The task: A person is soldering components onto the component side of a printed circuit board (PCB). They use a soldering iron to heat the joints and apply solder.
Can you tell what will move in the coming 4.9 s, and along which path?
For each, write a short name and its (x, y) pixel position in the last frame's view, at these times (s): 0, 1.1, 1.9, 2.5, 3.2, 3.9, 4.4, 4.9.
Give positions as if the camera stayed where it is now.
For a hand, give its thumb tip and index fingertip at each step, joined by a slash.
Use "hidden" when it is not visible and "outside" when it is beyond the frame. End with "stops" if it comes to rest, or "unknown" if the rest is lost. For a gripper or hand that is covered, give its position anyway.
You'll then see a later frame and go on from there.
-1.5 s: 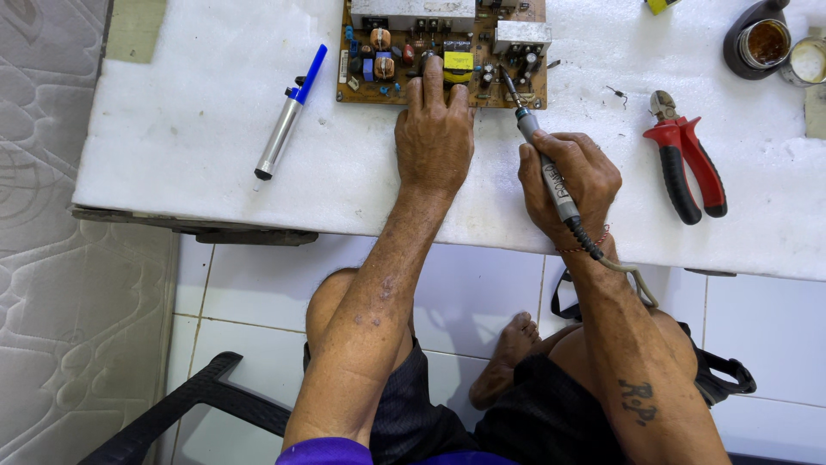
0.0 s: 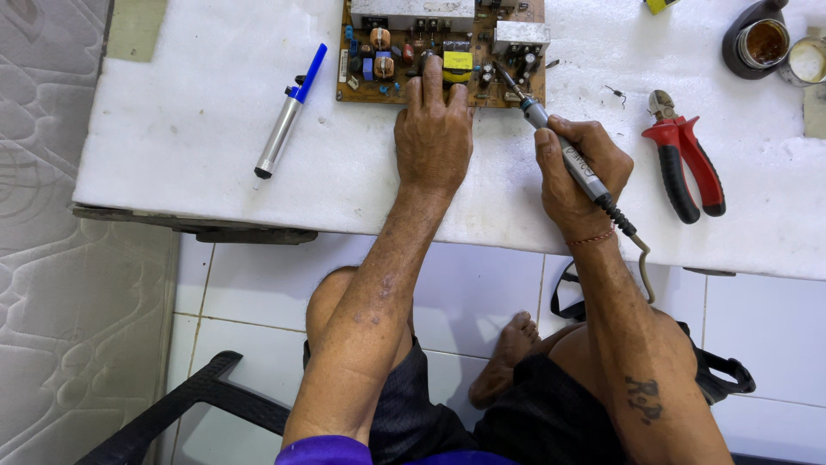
grey soldering iron: (561, 146) (561, 150) (556, 145) (557, 146) (545, 155) (537, 158) (561, 149) (568, 141)
right hand: (546, 130)/(551, 126) (548, 134)/(552, 131) (542, 128)/(547, 131) (547, 132)/(550, 130) (532, 139)/(540, 141) (523, 142)/(529, 142) (550, 131)/(554, 129) (558, 124)/(559, 132)

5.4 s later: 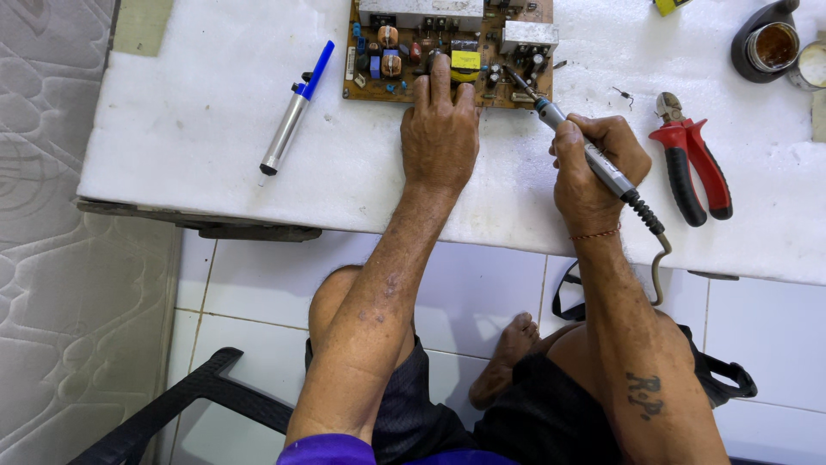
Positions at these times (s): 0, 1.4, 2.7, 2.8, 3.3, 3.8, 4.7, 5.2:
grey soldering iron: (578, 142) (532, 164) (548, 158) (550, 159) (580, 142) (542, 157) (565, 147) (566, 146)
right hand: (569, 126)/(569, 131) (519, 146)/(522, 145) (533, 142)/(541, 143) (535, 141)/(543, 144) (569, 127)/(569, 132) (528, 137)/(536, 138) (557, 130)/(562, 133) (557, 131)/(561, 135)

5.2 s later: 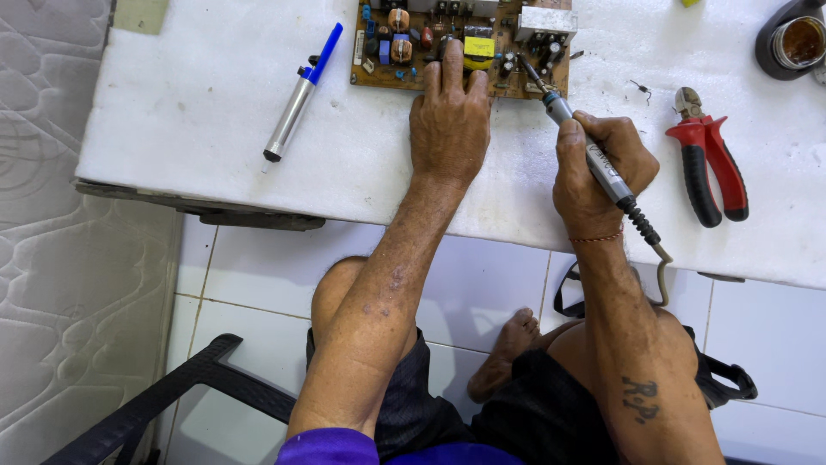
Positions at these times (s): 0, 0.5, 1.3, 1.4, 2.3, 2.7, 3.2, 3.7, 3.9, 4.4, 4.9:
grey soldering iron: (582, 139) (584, 139) (566, 148) (559, 150) (586, 134) (583, 135) (594, 135) (609, 127) (617, 123) stops
right hand: (573, 124)/(577, 128) (576, 124)/(578, 127) (554, 131)/(561, 130) (546, 132)/(553, 132) (577, 114)/(578, 125) (569, 115)/(575, 126) (585, 118)/(584, 121) (597, 108)/(596, 122) (605, 102)/(604, 122) (607, 99)/(608, 120) (615, 100)/(616, 121)

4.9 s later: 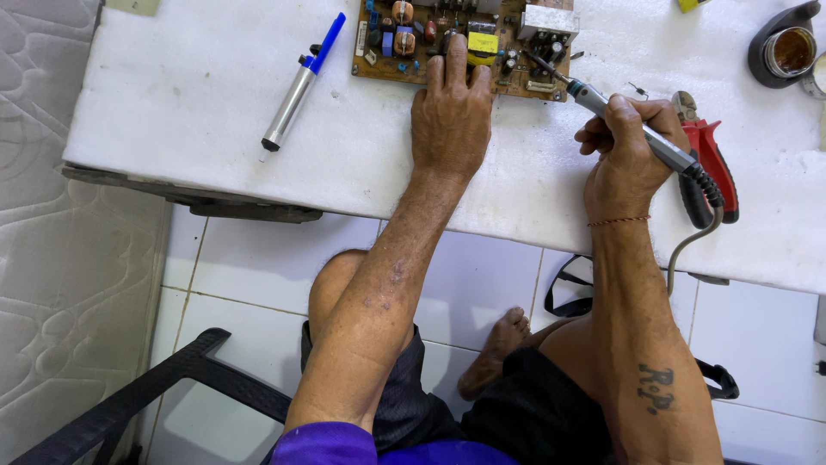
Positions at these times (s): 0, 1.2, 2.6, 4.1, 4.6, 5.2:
grey soldering iron: (622, 120) (635, 111) (610, 127) (606, 126) (556, 144) (559, 150)
right hand: (617, 101)/(617, 121) (624, 90)/(626, 113) (601, 106)/(597, 118) (596, 110)/(593, 119) (545, 124)/(551, 127) (548, 130)/(553, 133)

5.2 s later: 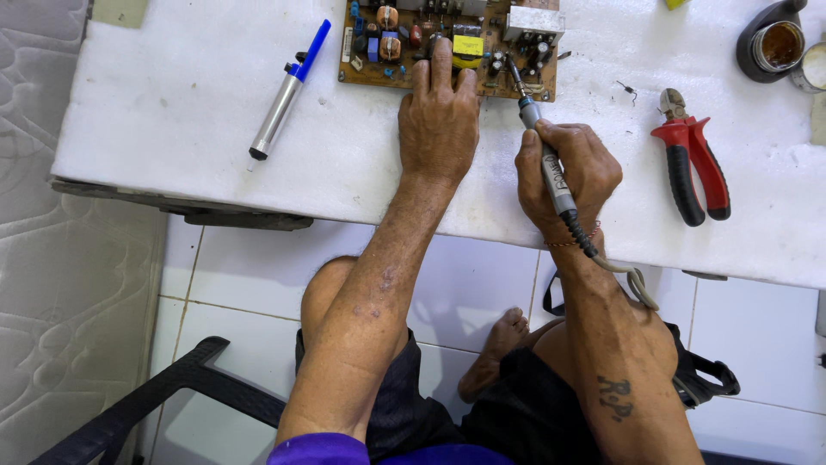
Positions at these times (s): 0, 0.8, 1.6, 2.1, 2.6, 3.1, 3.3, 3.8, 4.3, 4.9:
grey soldering iron: (545, 151) (540, 153) (563, 142) (591, 137) (599, 83) (582, 68) (584, 62) (612, 17) (583, 50) (606, 121)
brown circuit board: (453, 21) (453, 21) (453, 21) (453, 21) (453, 22) (454, 8) outside outside outside (463, 34)
clear screwdriver with red collar: hidden hidden hidden hidden (481, 91) (481, 91) (502, 78) (520, 70) (517, 74) (467, 98)
left hand: (468, 90)/(465, 78) (476, 100)/(461, 79) (481, 97)/(463, 71) (476, 96)/(449, 99) (485, 128)/(465, 110) (482, 133)/(464, 119) (488, 84)/(479, 73) (514, 17)/(523, 19) (501, 46)/(511, 38) (508, 94)/(514, 97)
right hand: (533, 132)/(539, 135) (530, 133)/(535, 133) (553, 122)/(559, 128) (583, 116)/(582, 126) (544, 96)/(573, 75) (555, 70)/(565, 62) (551, 56)/(565, 52) (575, 3)/outside (546, 53)/(556, 39) (566, 119)/(575, 111)

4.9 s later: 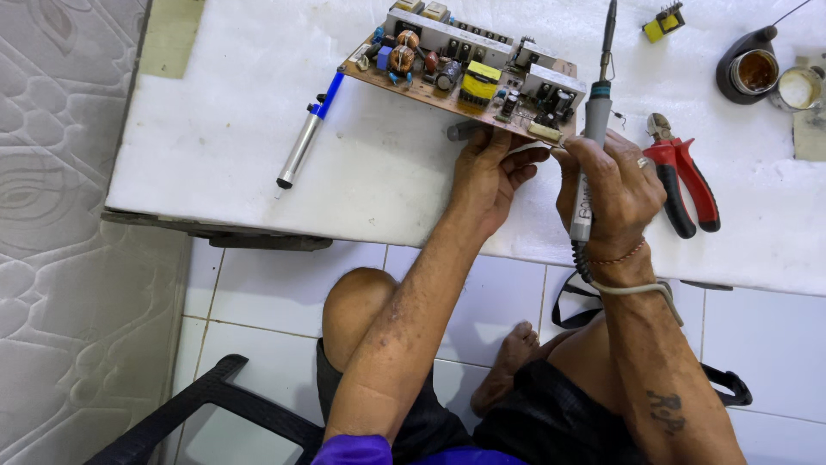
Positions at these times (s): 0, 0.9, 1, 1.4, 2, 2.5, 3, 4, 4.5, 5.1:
grey soldering iron: (592, 149) (612, 180) (614, 179) (615, 181) (731, 204) (741, 135) (686, 183) (665, 196) stops
brown circuit board: (465, 71) (487, 97) (487, 96) (489, 94) (487, 96) stops
left hand: (507, 124)/(513, 126) (528, 152)/(531, 142) (528, 161)/(535, 148) (523, 153)/(543, 158) (519, 161)/(528, 162) (514, 166)/(520, 183) (513, 166)/(523, 176) stops
right hand: (557, 147)/(565, 140) (579, 177)/(587, 173) (580, 176)/(588, 174) (581, 176)/(592, 173) (709, 193)/(715, 173) (705, 97)/(701, 130) (660, 152)/(652, 152) (640, 171)/(638, 173) stops

